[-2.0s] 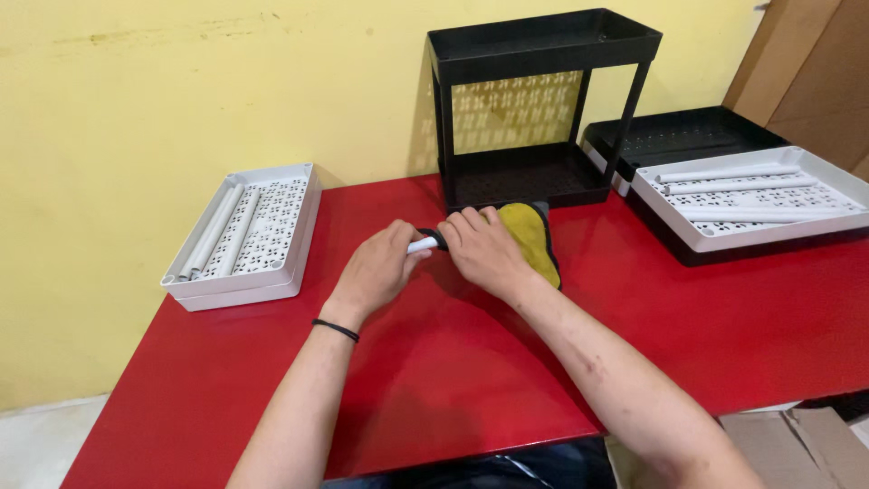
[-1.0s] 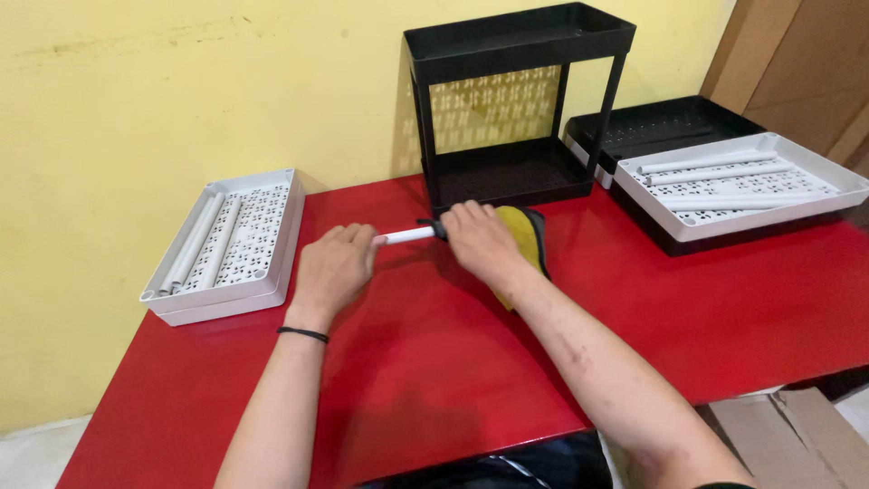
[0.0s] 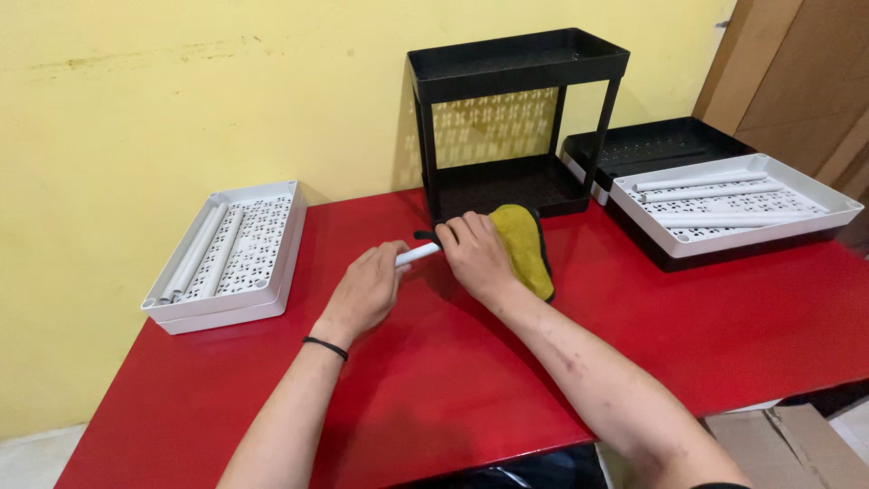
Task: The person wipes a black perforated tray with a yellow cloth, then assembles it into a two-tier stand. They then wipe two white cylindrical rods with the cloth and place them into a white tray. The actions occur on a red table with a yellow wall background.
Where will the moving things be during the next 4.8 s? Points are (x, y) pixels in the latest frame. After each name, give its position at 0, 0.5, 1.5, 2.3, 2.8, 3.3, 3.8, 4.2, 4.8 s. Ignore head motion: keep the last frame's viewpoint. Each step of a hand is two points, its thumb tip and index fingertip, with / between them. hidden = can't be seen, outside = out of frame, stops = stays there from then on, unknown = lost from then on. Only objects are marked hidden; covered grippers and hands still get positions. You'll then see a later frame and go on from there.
white cylindrical rod: (434, 249) (423, 253) (423, 250) (428, 248) (427, 240) (424, 252) (434, 250) (414, 246) (421, 239)
yellow and gray cloth: (513, 247) (501, 254) (523, 249) (530, 248) (531, 252) (506, 254) (506, 246) (522, 251) (526, 247)
left hand: (408, 267)/(402, 250) (394, 250)/(388, 258) (396, 263)/(388, 256) (407, 274)/(386, 253) (404, 250)/(382, 251) (395, 249)/(383, 251) (415, 261)/(394, 255) (390, 259)/(363, 240) (384, 240)/(372, 245)
right hand: (446, 243)/(441, 229) (430, 259)/(424, 238) (444, 244)/(460, 243) (457, 223)/(472, 232) (459, 225)/(473, 235) (438, 256)/(440, 243) (436, 249)/(437, 245) (465, 227)/(464, 225) (471, 222)/(473, 218)

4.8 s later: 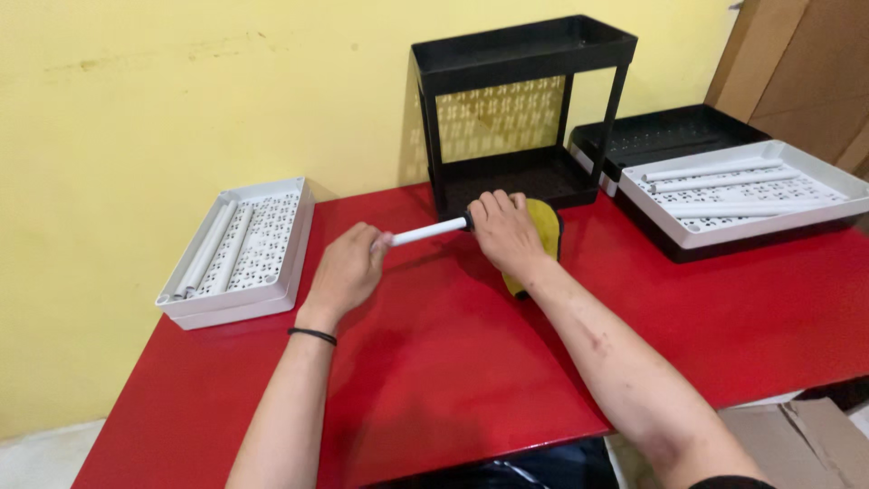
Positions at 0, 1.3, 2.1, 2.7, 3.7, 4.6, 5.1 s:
white cylindrical rod: (426, 231) (418, 191) (442, 234) (446, 247) (469, 219) (468, 219) (464, 232)
yellow and gray cloth: (532, 238) (514, 254) (506, 266) (516, 269) (505, 250) (513, 240) (506, 256)
left hand: (389, 232)/(378, 237) (395, 228)/(395, 238) (411, 259)/(400, 261) (407, 264)/(396, 265) (421, 252)/(412, 248) (417, 249)/(401, 246) (410, 250)/(397, 242)
right hand: (477, 213)/(479, 209) (530, 175)/(545, 179) (461, 242)/(448, 210) (450, 249)/(452, 241) (432, 243)/(429, 225) stops

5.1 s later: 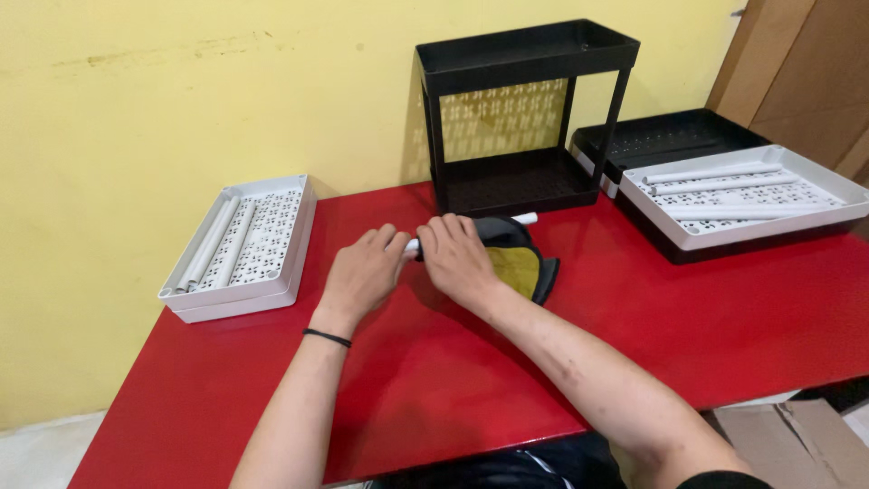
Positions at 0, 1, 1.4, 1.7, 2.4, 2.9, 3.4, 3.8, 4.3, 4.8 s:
white cylindrical rod: (464, 234) (467, 228) (439, 234) (429, 231) (424, 234) (442, 241) (463, 240) (462, 237) (471, 228) (432, 233)
yellow and gray cloth: (506, 258) (509, 250) (512, 251) (505, 258) (514, 250) (518, 242) (510, 257) stops
left hand: (410, 252)/(398, 244) (410, 247)/(402, 236) (407, 248)/(396, 233) (392, 240)/(381, 241) (394, 247)/(379, 231) (425, 264)/(406, 243) (420, 255)/(406, 246) (417, 266)/(408, 253) (422, 261)/(416, 243) (396, 248)/(388, 244)
right hand: (428, 245)/(427, 232) (433, 244)/(435, 236) (453, 231)/(454, 225) (453, 232)/(453, 228) (453, 232)/(454, 217) (447, 241)/(445, 231) (439, 250)/(436, 241) (427, 258)/(424, 238) (428, 251)/(426, 230) (457, 237)/(460, 229)

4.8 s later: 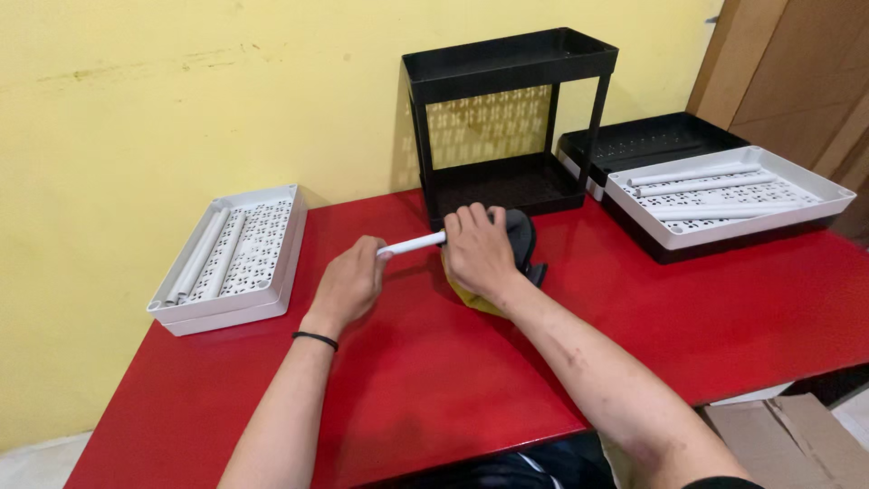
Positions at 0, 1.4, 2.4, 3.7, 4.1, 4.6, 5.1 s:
white cylindrical rod: (426, 240) (412, 259) (416, 270) (402, 253) (436, 246) (432, 247) (457, 240)
yellow and gray cloth: (500, 258) (494, 282) (491, 290) (494, 268) (489, 256) (477, 256) (481, 257)
left hand: (392, 256)/(384, 252) (364, 240)/(354, 266) (377, 243)/(366, 272) (378, 260)/(350, 265) (397, 247)/(385, 266) (386, 240)/(379, 258) (408, 243)/(404, 259)
right hand: (452, 245)/(454, 236) (434, 270)/(453, 258) (435, 281)/(450, 269) (473, 227)/(487, 212) (432, 254)/(433, 229) (438, 272)/(412, 248) (424, 264)/(410, 246)

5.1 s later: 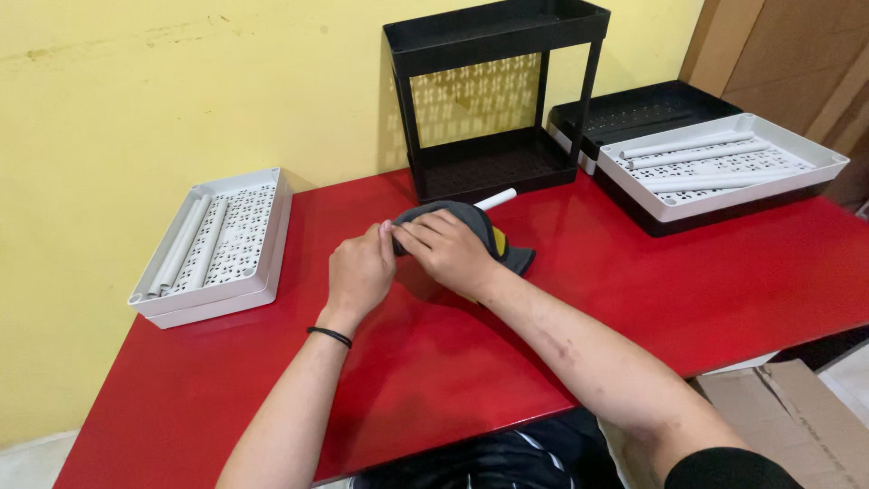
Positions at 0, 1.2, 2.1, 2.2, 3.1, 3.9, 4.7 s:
white cylindrical rod: (443, 221) (425, 221) (441, 219) (411, 219) (388, 238) (355, 230) (417, 241)
yellow and gray cloth: (468, 238) (508, 208) (479, 230) (496, 214) (480, 239) (454, 247) (480, 239)
left hand: (393, 227)/(389, 243) (391, 246)/(382, 246) (383, 241)/(374, 243) (364, 237)/(353, 242) (372, 235)/(351, 225) (351, 215)/(341, 199) (398, 258)/(377, 258)
right hand: (410, 248)/(395, 229) (453, 203)/(445, 192) (444, 222)/(431, 211) (470, 205)/(456, 194) (431, 251)/(436, 242) (442, 202)/(455, 195) (440, 236)/(421, 223)

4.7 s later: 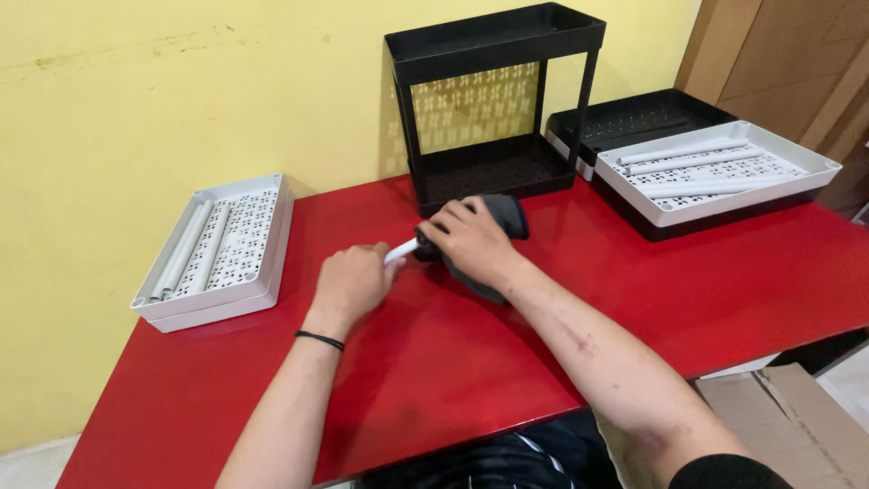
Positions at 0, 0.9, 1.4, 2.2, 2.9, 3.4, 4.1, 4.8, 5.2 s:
white cylindrical rod: (418, 243) (415, 238) (410, 241) (413, 242) (421, 238) (418, 239) (418, 230) (401, 237) (423, 232)
yellow and gray cloth: (481, 242) (474, 232) (471, 232) (491, 248) (474, 238) (478, 249) (505, 249) (533, 240) (533, 240)
left hand: (399, 259)/(379, 260) (399, 254)/(382, 250) (395, 256)/(380, 252) (396, 252)/(379, 256) (403, 250)/(386, 254) (400, 250)/(384, 252) (387, 235)/(379, 231) (362, 236)/(357, 238) (377, 238)/(365, 223)
right hand: (441, 239)/(423, 226) (425, 247)/(408, 231) (423, 248)/(408, 234) (447, 241)/(430, 224) (431, 246)/(413, 234) (440, 241)/(421, 228) (463, 234)/(450, 218) (463, 249)/(456, 228) (437, 257)/(435, 246)

